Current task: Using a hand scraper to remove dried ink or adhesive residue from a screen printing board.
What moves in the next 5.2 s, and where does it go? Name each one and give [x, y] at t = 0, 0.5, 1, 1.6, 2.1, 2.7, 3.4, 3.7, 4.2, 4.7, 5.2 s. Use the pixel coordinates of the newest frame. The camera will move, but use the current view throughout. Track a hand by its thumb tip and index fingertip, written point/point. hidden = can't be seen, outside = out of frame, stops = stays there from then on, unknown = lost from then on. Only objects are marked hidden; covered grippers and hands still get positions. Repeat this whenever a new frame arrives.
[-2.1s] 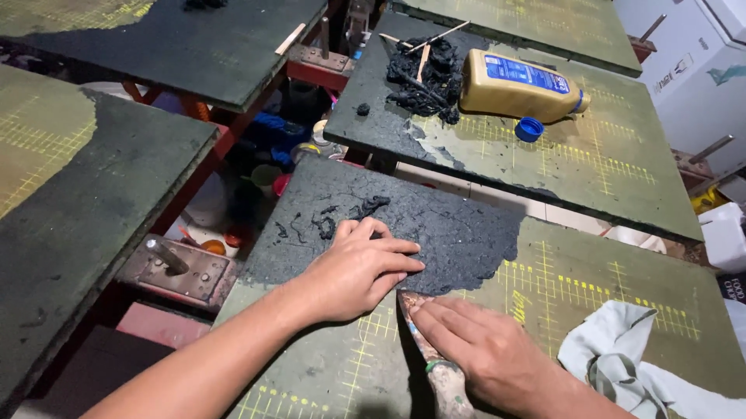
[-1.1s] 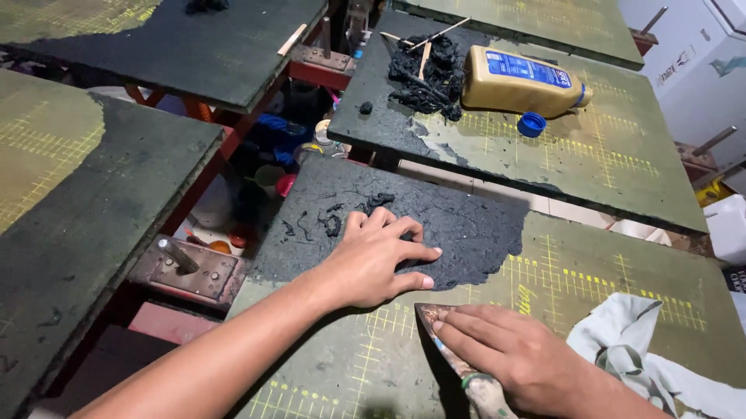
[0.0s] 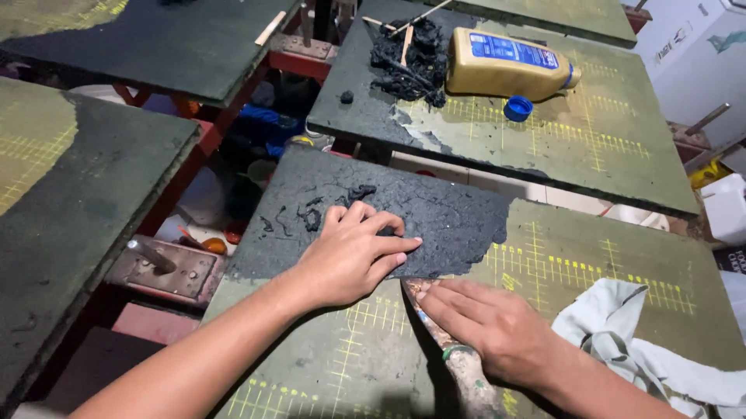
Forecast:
rusty hand scraper with paint-stained handle: [457, 351] [515, 323] [481, 360] [479, 352] [558, 317] [415, 361] [406, 345] [402, 337] [393, 381] [415, 341] [397, 350]
left hand: [403, 258]/[418, 248] [427, 286]/[427, 230] [427, 274]/[432, 238] [426, 272]/[432, 239] [370, 255]/[391, 239] [371, 265]/[384, 252] stops
right hand: [452, 323]/[421, 300] [508, 320]/[467, 298] [481, 332]/[435, 312] [474, 318]/[435, 299] [495, 317]/[474, 294] [419, 329]/[381, 309] [401, 326]/[373, 301] [404, 310]/[368, 292] [416, 348]/[373, 321] [416, 318]/[381, 294] [416, 315]/[378, 294]

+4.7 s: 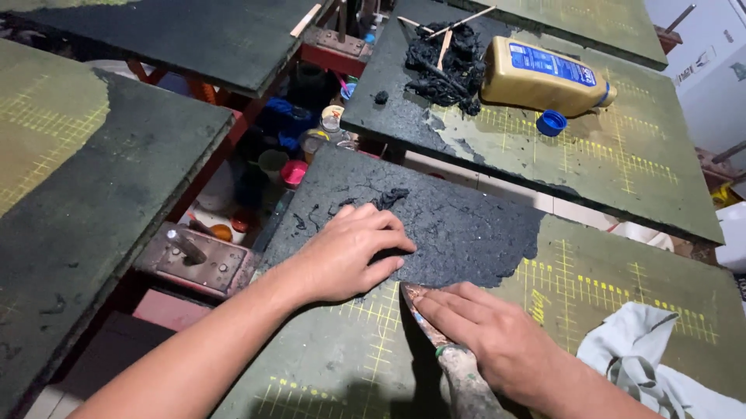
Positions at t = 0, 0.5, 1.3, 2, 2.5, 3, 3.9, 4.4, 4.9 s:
rusty hand scraper with paint-stained handle: [451, 349] [431, 357] [447, 372] [460, 360] [433, 399] [426, 366] [435, 339] outside [386, 390]
left hand: [401, 262]/[412, 250] [401, 263]/[412, 252] [401, 262]/[411, 251] [402, 264]/[411, 254] [396, 263]/[409, 253] [400, 261]/[409, 254] [392, 246]/[405, 242] [332, 272]/[333, 270] [335, 270]/[335, 268]
right hand: [453, 327]/[416, 299] [452, 322]/[413, 299] [453, 340]/[426, 313] [467, 322]/[426, 301] [428, 361]/[411, 338] [425, 334]/[412, 316] [432, 320]/[421, 285] [422, 404]/[384, 356] [382, 375]/[360, 342]

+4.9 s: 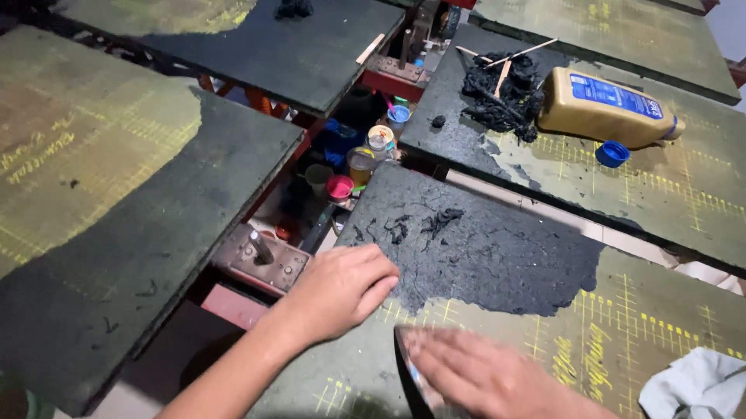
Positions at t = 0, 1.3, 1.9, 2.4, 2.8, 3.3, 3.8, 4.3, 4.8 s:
rusty hand scraper with paint-stained handle: [441, 406] [455, 411] [509, 389] [489, 395] [487, 390] [499, 397] [488, 398] [474, 391] [478, 411]
left hand: [393, 283]/[392, 282] [392, 283]/[392, 281] [391, 281]/[393, 278] [400, 360]/[422, 335] [394, 355]/[416, 328] [397, 365]/[424, 329] [393, 371]/[419, 336] [386, 370]/[410, 322] [382, 384]/[422, 341]
right hand: [438, 391]/[415, 356] [461, 383]/[422, 348] [500, 364]/[453, 338] [483, 382]/[441, 346] [479, 368]/[437, 337] [487, 373]/[444, 342] [482, 395]/[439, 349] [472, 356]/[429, 331] [476, 389]/[436, 351]

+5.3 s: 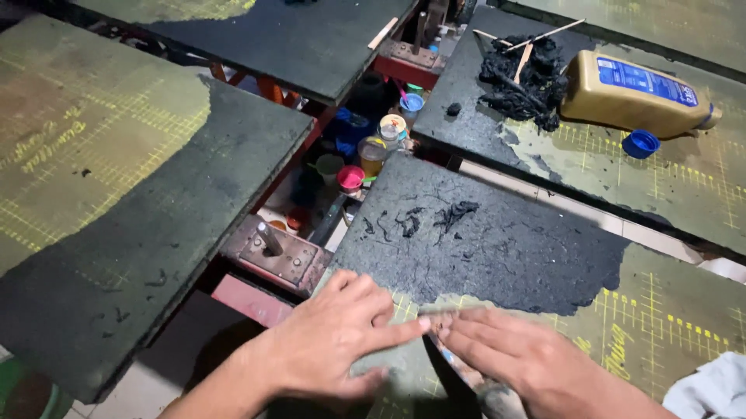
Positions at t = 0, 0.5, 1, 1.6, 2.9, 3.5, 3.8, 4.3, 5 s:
rusty hand scraper with paint-stained handle: [490, 390] [471, 397] [469, 402] [477, 401] [459, 375] [485, 417] [405, 409] [407, 402] [412, 386]
left hand: [392, 379]/[427, 327] [380, 367]/[410, 329] [371, 366]/[408, 322] [379, 367]/[420, 326] [383, 357]/[411, 295] [369, 334]/[394, 315] [347, 348]/[387, 337] [343, 347]/[384, 326] [337, 334]/[380, 287]
right hand: [482, 380]/[442, 339] [471, 376]/[431, 339] [463, 366]/[425, 336] [468, 370]/[428, 340] [457, 345]/[422, 317] [474, 389]/[447, 346] [415, 387]/[396, 344] [407, 369]/[387, 345] [413, 356]/[390, 331]

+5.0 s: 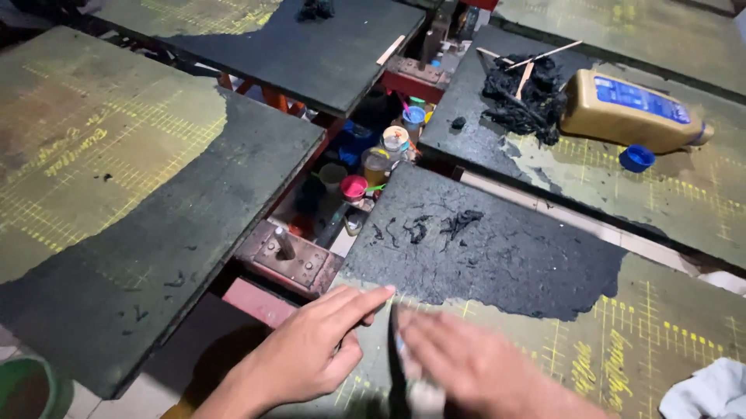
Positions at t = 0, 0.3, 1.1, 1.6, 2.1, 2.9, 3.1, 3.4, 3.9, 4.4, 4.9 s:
rusty hand scraper with paint-stained handle: [420, 384] [411, 400] [475, 377] [462, 372] [510, 401] [488, 377] [486, 371] [464, 414] [444, 363] [441, 374] [351, 389]
left hand: [348, 333]/[390, 289] [350, 333]/[389, 295] [383, 370]/[415, 319] [373, 362]/[414, 312] [404, 389]/[440, 338] [398, 379]/[427, 317] [393, 375]/[428, 314] [384, 403]/[415, 340] [363, 381]/[398, 316] [371, 384]/[397, 315] [300, 327]/[317, 309]
right hand: [420, 356]/[398, 332] [419, 369]/[400, 334] [474, 352]/[438, 322] [473, 340]/[433, 317] [505, 376]/[462, 346] [490, 346]/[445, 321] [488, 350]/[447, 320] [458, 393]/[429, 349] [442, 345]/[412, 319] [446, 349]/[410, 318] [367, 356]/[342, 326]

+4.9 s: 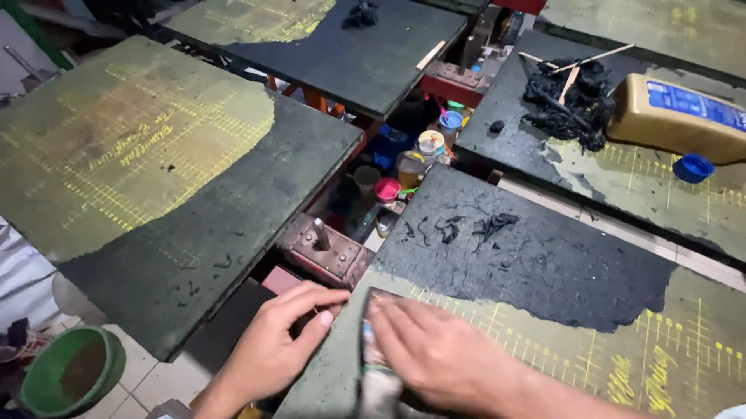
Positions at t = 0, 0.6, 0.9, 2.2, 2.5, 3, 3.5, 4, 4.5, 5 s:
rusty hand scraper with paint-stained handle: [378, 372] [339, 342] [340, 339] [603, 415] [598, 410] stops
left hand: [333, 308]/[349, 294] [327, 328]/[338, 325] [327, 327]/[338, 321] [505, 287]/[491, 288] [529, 287]/[516, 291] [546, 309]/[518, 311] [530, 321]/[534, 292] [536, 347]/[527, 289] [534, 342]/[527, 288] [530, 349]/[529, 289]
right hand: [394, 341]/[372, 310] [348, 316]/[349, 305] [361, 308]/[349, 282] [626, 380]/[605, 344] [649, 369]/[648, 347] [651, 340]/[639, 346] [620, 316]/[608, 322] [615, 313]/[615, 315] stops

